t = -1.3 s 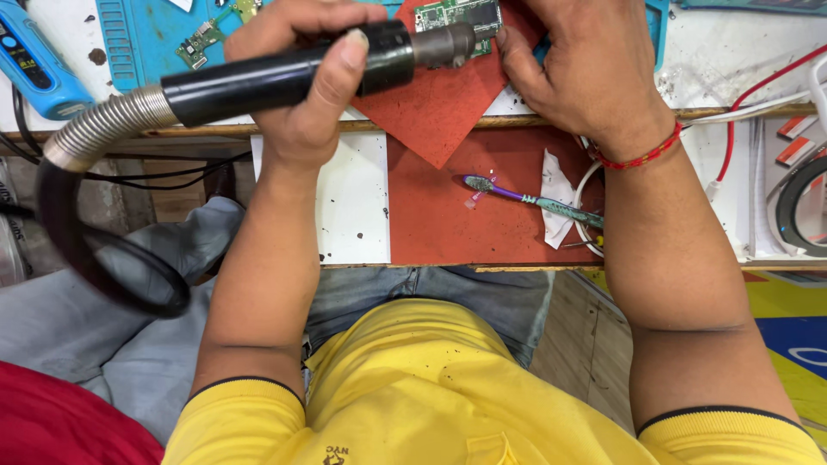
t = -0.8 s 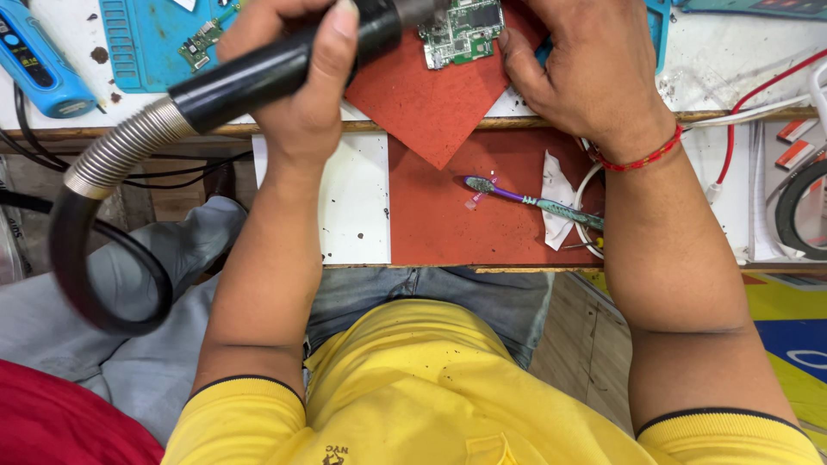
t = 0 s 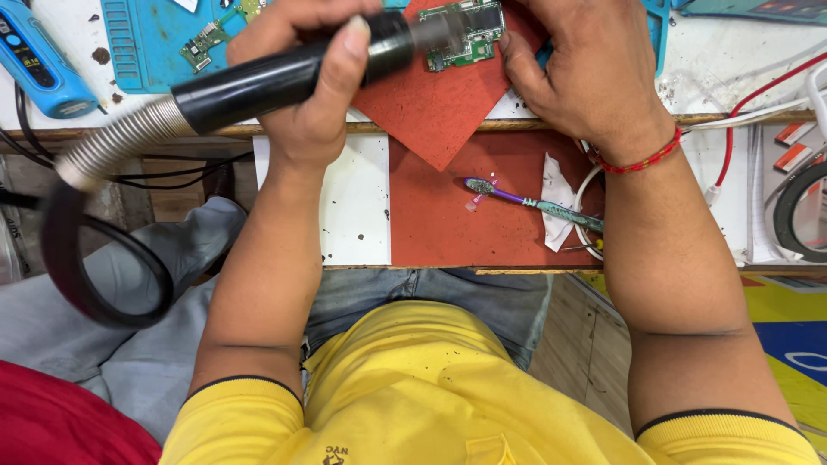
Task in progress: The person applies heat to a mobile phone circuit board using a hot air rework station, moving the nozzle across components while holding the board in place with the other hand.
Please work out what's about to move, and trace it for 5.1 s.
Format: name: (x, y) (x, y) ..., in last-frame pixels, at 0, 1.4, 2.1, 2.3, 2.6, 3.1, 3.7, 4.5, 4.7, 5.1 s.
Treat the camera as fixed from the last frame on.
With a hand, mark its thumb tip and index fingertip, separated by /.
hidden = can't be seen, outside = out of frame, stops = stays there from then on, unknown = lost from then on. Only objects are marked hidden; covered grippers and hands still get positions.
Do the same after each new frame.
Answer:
black hot air gun handpiece with hose: (282, 78) (261, 70) (275, 74) (273, 76) (280, 75) (266, 53) (258, 60) (274, 75) (276, 72) (281, 75)
left hand: (352, 33)/(356, 17) (344, 28)/(343, 32) (343, 31)/(347, 29) (338, 33)/(344, 37) (346, 25)/(351, 27) (344, 5)/(344, 11) (335, 15)/(337, 10) (351, 24)/(352, 12) (351, 24)/(349, 6) (355, 28)/(351, 6)

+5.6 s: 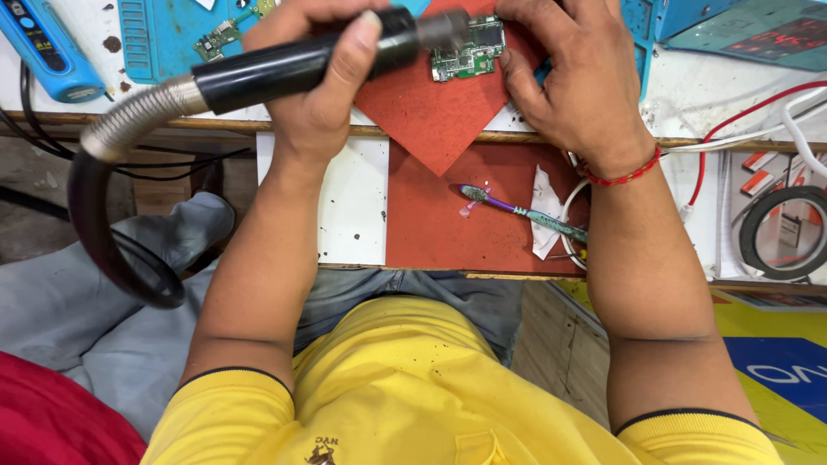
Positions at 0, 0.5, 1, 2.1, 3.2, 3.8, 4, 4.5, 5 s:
black hot air gun handpiece with hose: (295, 66) (301, 79) (299, 80) (288, 75) (296, 85) (285, 72) (281, 71) (294, 81) (287, 70)
left hand: (373, 37)/(369, 17) (378, 47)/(375, 30) (375, 40)/(368, 22) (359, 30)/(358, 17) (362, 37)/(365, 34) (356, 34)/(357, 27) (357, 34)/(360, 29) (363, 38)/(363, 28) (356, 27)/(356, 17)

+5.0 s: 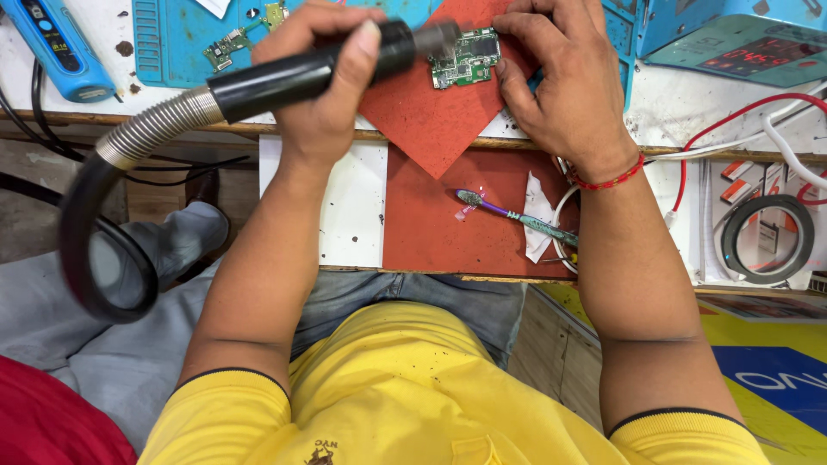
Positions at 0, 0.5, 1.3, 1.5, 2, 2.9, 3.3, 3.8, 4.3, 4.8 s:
black hot air gun handpiece with hose: (300, 76) (295, 73) (295, 70) (293, 65) (295, 63) (310, 67) (301, 81) (298, 70) (289, 64) (280, 63)
left hand: (366, 37)/(366, 28) (372, 44)/(371, 35) (369, 46)/(377, 35) (361, 22)/(365, 29) (366, 37)/(370, 31) (365, 23)/(365, 26) (361, 42)/(361, 41) (365, 20)/(363, 30) (355, 13)/(354, 18) (350, 26)/(354, 25)

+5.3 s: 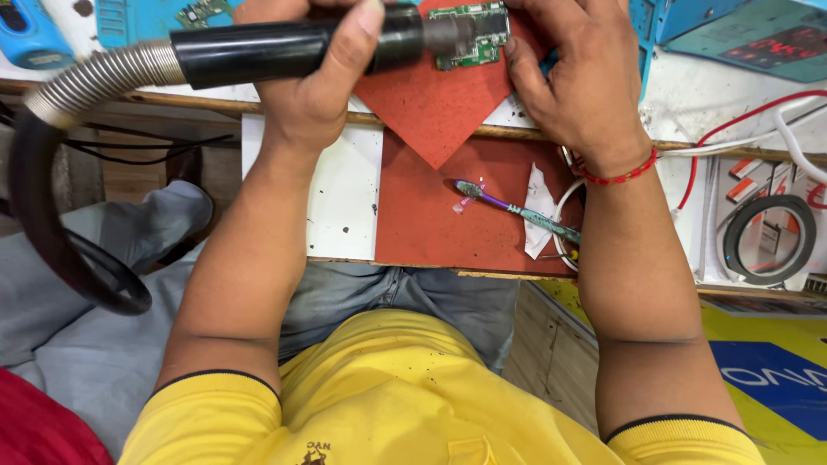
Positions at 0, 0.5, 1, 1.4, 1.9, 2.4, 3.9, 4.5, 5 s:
black hot air gun handpiece with hose: (284, 50) (296, 62) (292, 59) (289, 59) (297, 66) (288, 63) (289, 56) (285, 52) (280, 48)
left hand: (370, 13)/(366, 21) (366, 19)/(368, 13) (362, 4)/outside (363, 16)/(365, 3) (369, 25)/(369, 8) (357, 12)/(358, 5) (374, 26)/(373, 12) (360, 10)/outside (366, 13)/(366, 5)

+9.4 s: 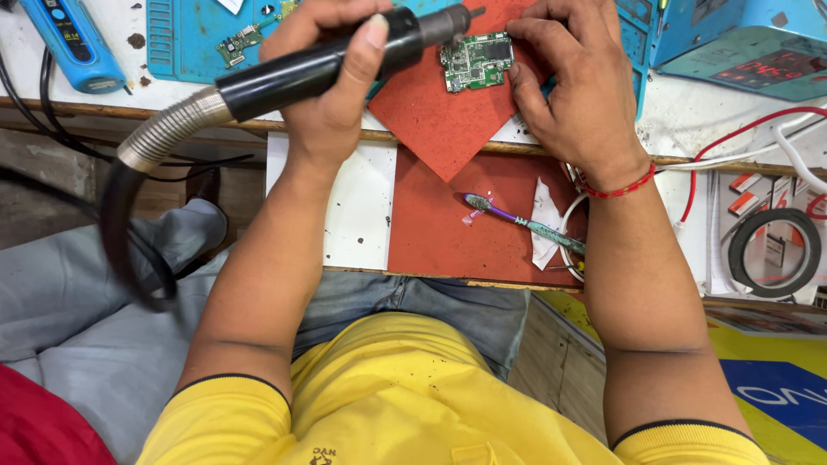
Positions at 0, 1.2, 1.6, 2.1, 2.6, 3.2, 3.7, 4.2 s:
black hot air gun handpiece with hose: (309, 71) (320, 83) (312, 76) (319, 86) (323, 83) (324, 96) stops
left hand: (383, 38)/(381, 25) (399, 58)/(396, 42) (395, 51)/(392, 37) (399, 56)/(393, 42) (395, 49)/(393, 37) (400, 69)/(395, 51) (394, 60)/(393, 43) (395, 59)/(392, 44)

